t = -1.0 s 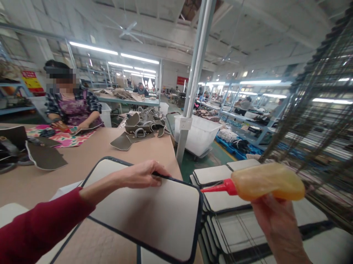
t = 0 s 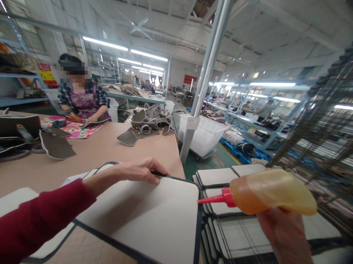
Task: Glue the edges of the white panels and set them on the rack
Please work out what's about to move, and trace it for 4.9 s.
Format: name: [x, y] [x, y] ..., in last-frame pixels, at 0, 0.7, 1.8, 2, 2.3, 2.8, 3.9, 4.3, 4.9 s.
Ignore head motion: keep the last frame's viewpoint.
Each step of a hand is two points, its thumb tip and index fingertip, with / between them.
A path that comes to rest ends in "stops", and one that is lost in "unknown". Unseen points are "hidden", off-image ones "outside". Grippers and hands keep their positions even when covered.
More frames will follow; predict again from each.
glue bottle with red nozzle: [267, 193] [267, 199] [265, 206] [265, 207] [266, 206] [266, 208] [254, 197] [245, 196] [235, 200]
white panel with dark border: [142, 214] [140, 214] [137, 203] [137, 201] [138, 201] [149, 205] [154, 209] [150, 210] [150, 215]
left hand: [159, 185]/[170, 186] [157, 183]/[170, 184] [154, 178]/[167, 177] [153, 176]/[167, 174] [151, 173]/[163, 169] [156, 175]/[165, 169] [158, 177]/[164, 171] stops
right hand: [263, 199]/[270, 181] [259, 203]/[267, 182] [261, 214]/[265, 185] [258, 215]/[264, 189] [257, 212]/[268, 193] [258, 207]/[279, 204] [249, 200]/[261, 199] [241, 201]/[253, 197] [230, 204]/[239, 200]

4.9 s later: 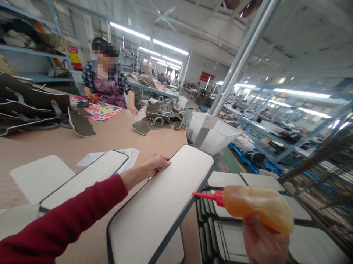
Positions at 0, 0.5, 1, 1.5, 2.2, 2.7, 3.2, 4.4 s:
glue bottle with red nozzle: [254, 206] [247, 207] [242, 211] [237, 216] [227, 230] [259, 237] [269, 231] [299, 200]
white panel with dark border: [163, 202] [165, 201] [165, 199] [168, 191] [166, 177] [169, 168] [171, 170] [170, 189]
left hand: [174, 166]/[177, 164] [173, 164]/[176, 162] [170, 163]/[175, 160] [170, 161]/[172, 158] [163, 153]/[165, 151] [158, 151]/[158, 147] [160, 149]/[160, 145] [176, 159]/[180, 153]
right hand: [249, 209]/[258, 207] [243, 211]/[250, 208] [237, 215]/[246, 210] [231, 221]/[240, 213] [228, 237]/[234, 220] [253, 235]/[271, 234] [263, 235]/[275, 228] [296, 203]/[317, 196]

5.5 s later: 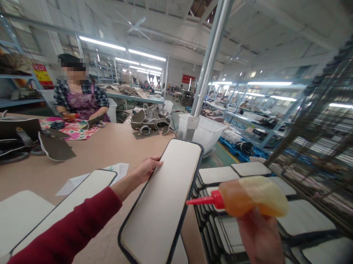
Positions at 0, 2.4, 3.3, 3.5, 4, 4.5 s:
white panel with dark border: [163, 198] outside outside outside outside outside
left hand: [165, 165]/[169, 159] outside outside [343, 263]/outside outside [308, 246]/[327, 236]

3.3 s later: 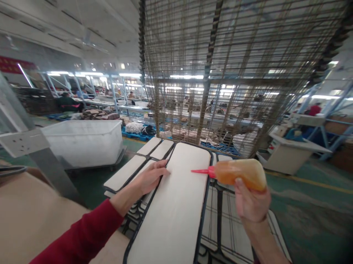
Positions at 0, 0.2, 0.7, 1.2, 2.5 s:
glue bottle with red nozzle: [237, 174] [218, 208] [216, 192] [273, 202] [297, 223]
white panel with dark border: [175, 202] [173, 201] [170, 204] [165, 199] [164, 222]
left hand: [171, 175]/[176, 164] [169, 175]/[173, 166] [170, 178]/[176, 166] [159, 180]/[166, 165] [160, 198]/[173, 184]
right hand: [235, 181]/[251, 172] [222, 207]/[232, 187] [219, 199]/[232, 181] [279, 210]/[275, 198] [295, 228]/[321, 220]

